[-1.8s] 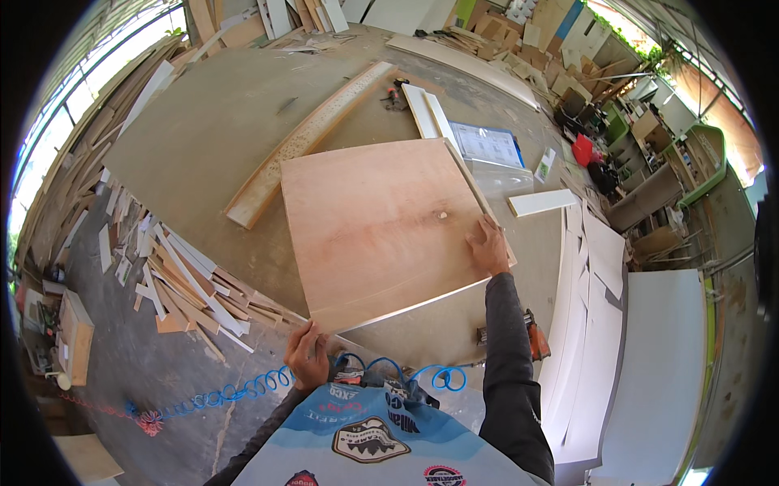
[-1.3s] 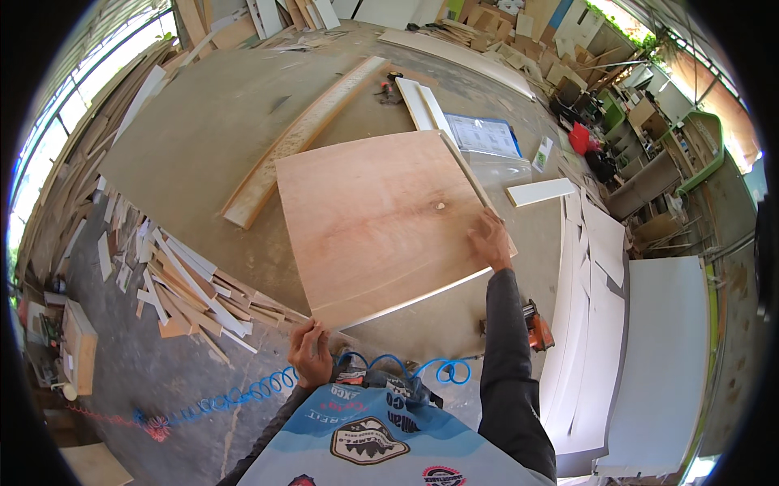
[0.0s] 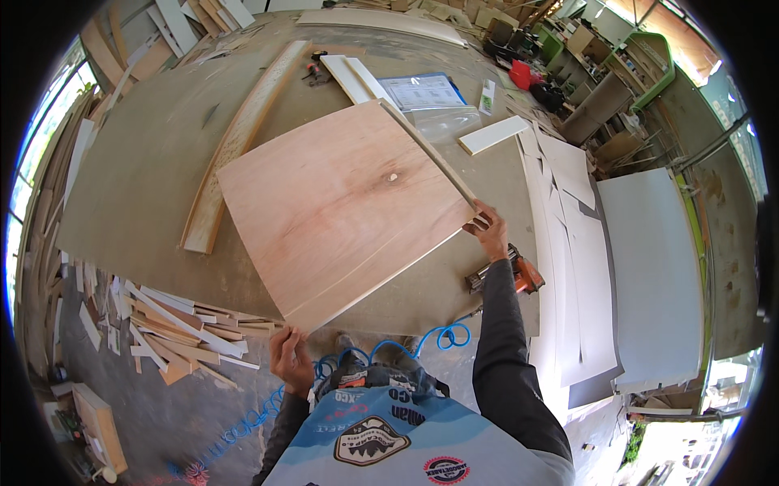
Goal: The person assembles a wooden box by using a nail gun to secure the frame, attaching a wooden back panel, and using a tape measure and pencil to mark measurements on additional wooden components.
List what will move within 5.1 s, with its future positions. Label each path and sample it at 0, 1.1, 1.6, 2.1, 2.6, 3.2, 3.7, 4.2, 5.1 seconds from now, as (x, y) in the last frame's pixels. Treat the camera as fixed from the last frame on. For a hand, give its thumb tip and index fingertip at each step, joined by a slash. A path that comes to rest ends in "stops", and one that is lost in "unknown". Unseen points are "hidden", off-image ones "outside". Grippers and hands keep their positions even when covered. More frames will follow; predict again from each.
plywood back panel: (341, 207) (333, 195) (346, 188) stops
left hand: (300, 337)/(298, 330) (269, 315)/(265, 312) (353, 321)/(332, 315) (508, 367)/(502, 358) (542, 302)/(532, 300) (530, 167)/(526, 167) (505, 123)/(500, 120) (504, 75)/(503, 74) (440, 67)/(439, 67)
right hand: (465, 226)/(473, 200) (485, 327)/(485, 317) (467, 432)/(456, 438) (511, 405)/(506, 406) (560, 342)/(557, 344) (561, 226)/(558, 229) (540, 155)/(536, 158) (546, 156)/(545, 156) (454, 58)/(454, 60)

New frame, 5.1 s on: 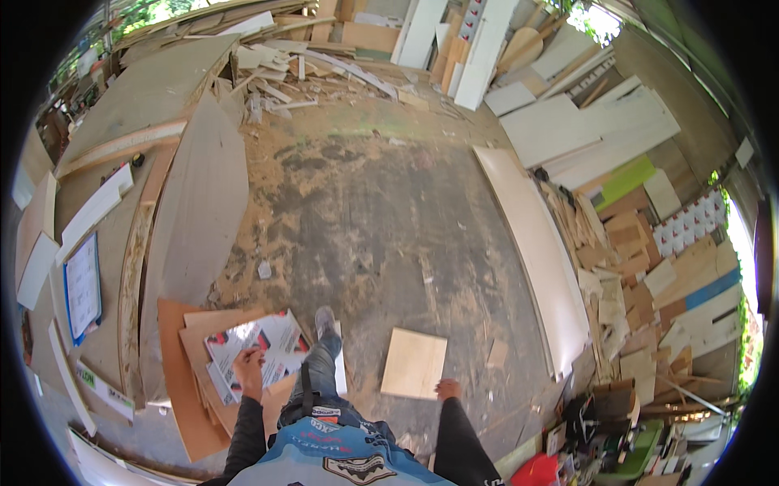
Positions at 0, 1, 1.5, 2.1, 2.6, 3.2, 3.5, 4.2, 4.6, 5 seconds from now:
black and yellow tape measure: (138, 159) (138, 159) (141, 159) (145, 158) (243, 140) (180, 170) (133, 205) (83, 270) (75, 284) (58, 294)
left hand: (257, 355)/(259, 352) (189, 145)/(191, 145) (147, 150)/(144, 155) (150, 151)/(144, 164) (252, 141)/(242, 156) (191, 170)/(169, 174) (145, 209)/(129, 210) (119, 325)/(125, 331) (79, 291)/(84, 297) (57, 292)/(61, 301)
right hand: (435, 382)/(433, 383) (356, 228)/(359, 230) (299, 136)/(301, 140) (295, 150)/(295, 154) (260, 141)/(236, 149) (181, 182)/(173, 189) (140, 214)/(134, 213) (93, 166)/(94, 166) (68, 240)/(71, 245) (50, 242)/(52, 244)

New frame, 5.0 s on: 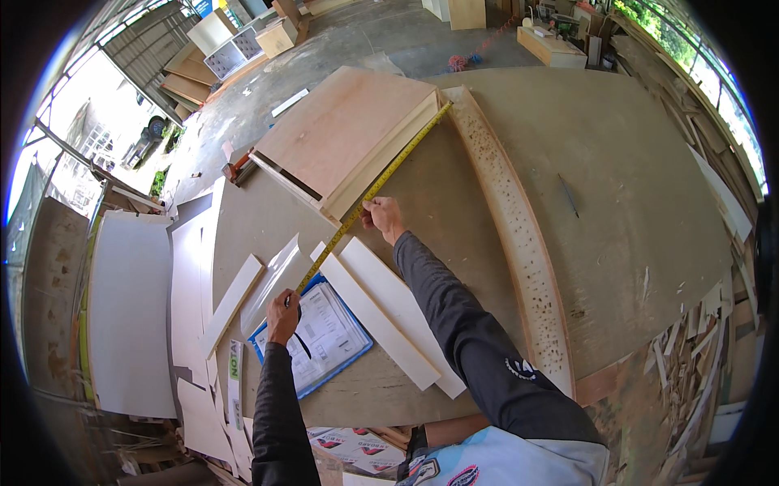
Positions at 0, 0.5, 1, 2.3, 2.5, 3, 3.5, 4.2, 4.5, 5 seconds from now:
black and yellow tape measure: (290, 310) (281, 294) (276, 288) (270, 283) (271, 282) (270, 284) (271, 287) stops
left hand: (296, 294)/(295, 298) (287, 281)/(288, 285) (282, 275)/(282, 278) (276, 271)/(277, 273) (276, 271)/(276, 273) (276, 272)/(277, 278) stops
right hand: (364, 200)/(362, 210) (354, 187)/(352, 195) (366, 202)/(365, 212) (443, 285)/(445, 284) stops

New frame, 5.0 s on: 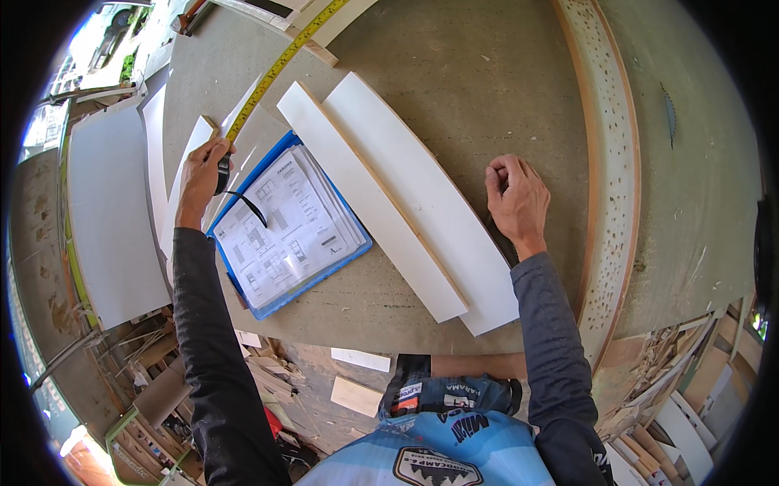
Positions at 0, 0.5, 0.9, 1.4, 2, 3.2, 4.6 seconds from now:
plywood back panel: outside outside outside outside outside hidden (689, 469)
wooden box frame: (296, 27) (296, 27) (296, 27) (296, 27) (296, 27) outside hidden
black and yellow tape measure: (219, 169) (219, 171) (222, 164) (267, 210) (314, 306) (344, 285) (641, 430)
left hand: (225, 139)/(233, 154) (226, 140)/(231, 152) (226, 139)/(233, 154) (261, 185)/(276, 192) (317, 292)/(316, 288) (350, 276)/(335, 271) (653, 435)/(666, 407)
right hand: (493, 171)/(498, 170) (493, 172)/(498, 172) (492, 169)/(496, 170) (481, 165)/(489, 165) (442, 102)/(437, 110) outside outside

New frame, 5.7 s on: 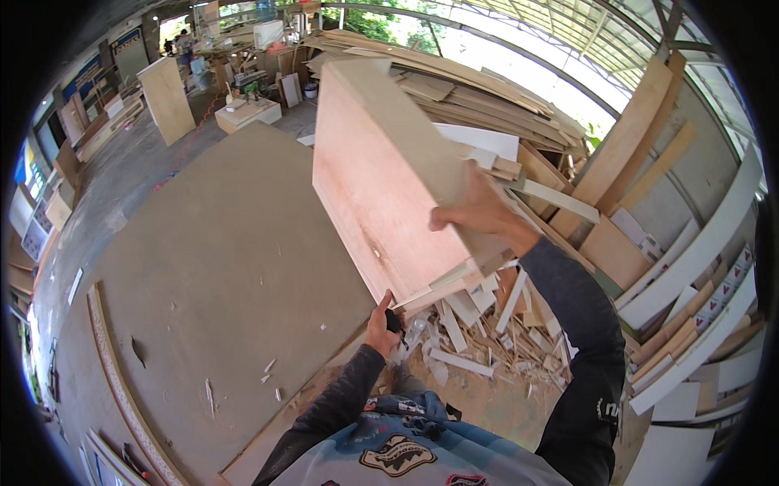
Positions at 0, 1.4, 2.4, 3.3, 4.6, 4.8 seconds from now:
plywood back panel: (371, 200) (289, 269) (272, 286) stops
wooden box frame: (408, 176) (351, 179) stops
black and yellow tape measure: (392, 321) (279, 371) (351, 385) outside outside outside
left hand: (387, 291)/(392, 304) (253, 363)/(264, 355) (339, 369)/(343, 372) outside outside outside
right hand: (433, 220)/(448, 169) (382, 308)/(377, 319) (374, 332)/(373, 337) (230, 470)/(236, 471) (137, 472)/(129, 453) (135, 474)/(131, 458)

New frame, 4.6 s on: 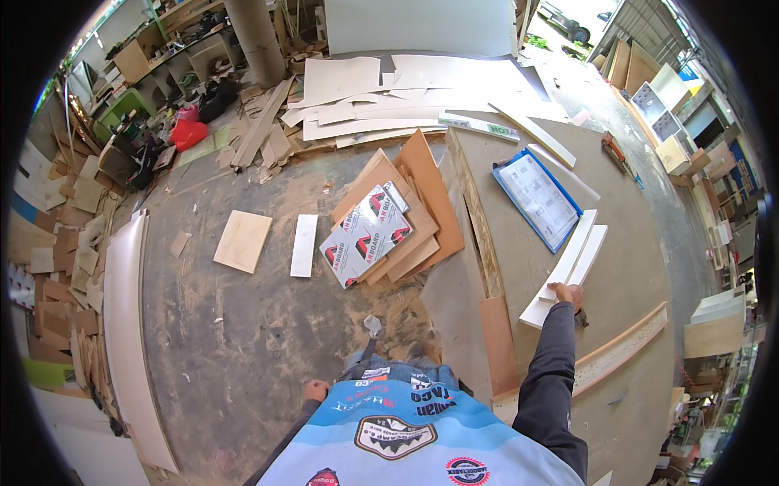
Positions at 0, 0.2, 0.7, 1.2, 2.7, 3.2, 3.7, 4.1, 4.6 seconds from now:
black and yellow tape measure: (297, 375) (286, 362) (314, 325) (386, 356) hidden hidden hidden outside (354, 464)
pair of white boards: (568, 267) (565, 271) (564, 419) outside outside outside hidden hidden hidden
left hand: (325, 387)/(325, 386) (288, 352)/(287, 354) (328, 322)/(326, 323) (393, 367)/(392, 363) outside outside outside outside (357, 451)/(360, 451)
right hand: (550, 285)/(568, 291) (554, 287)/(565, 294) (505, 464)/(525, 463) outside outside outside outside outside (499, 434)/(499, 430)

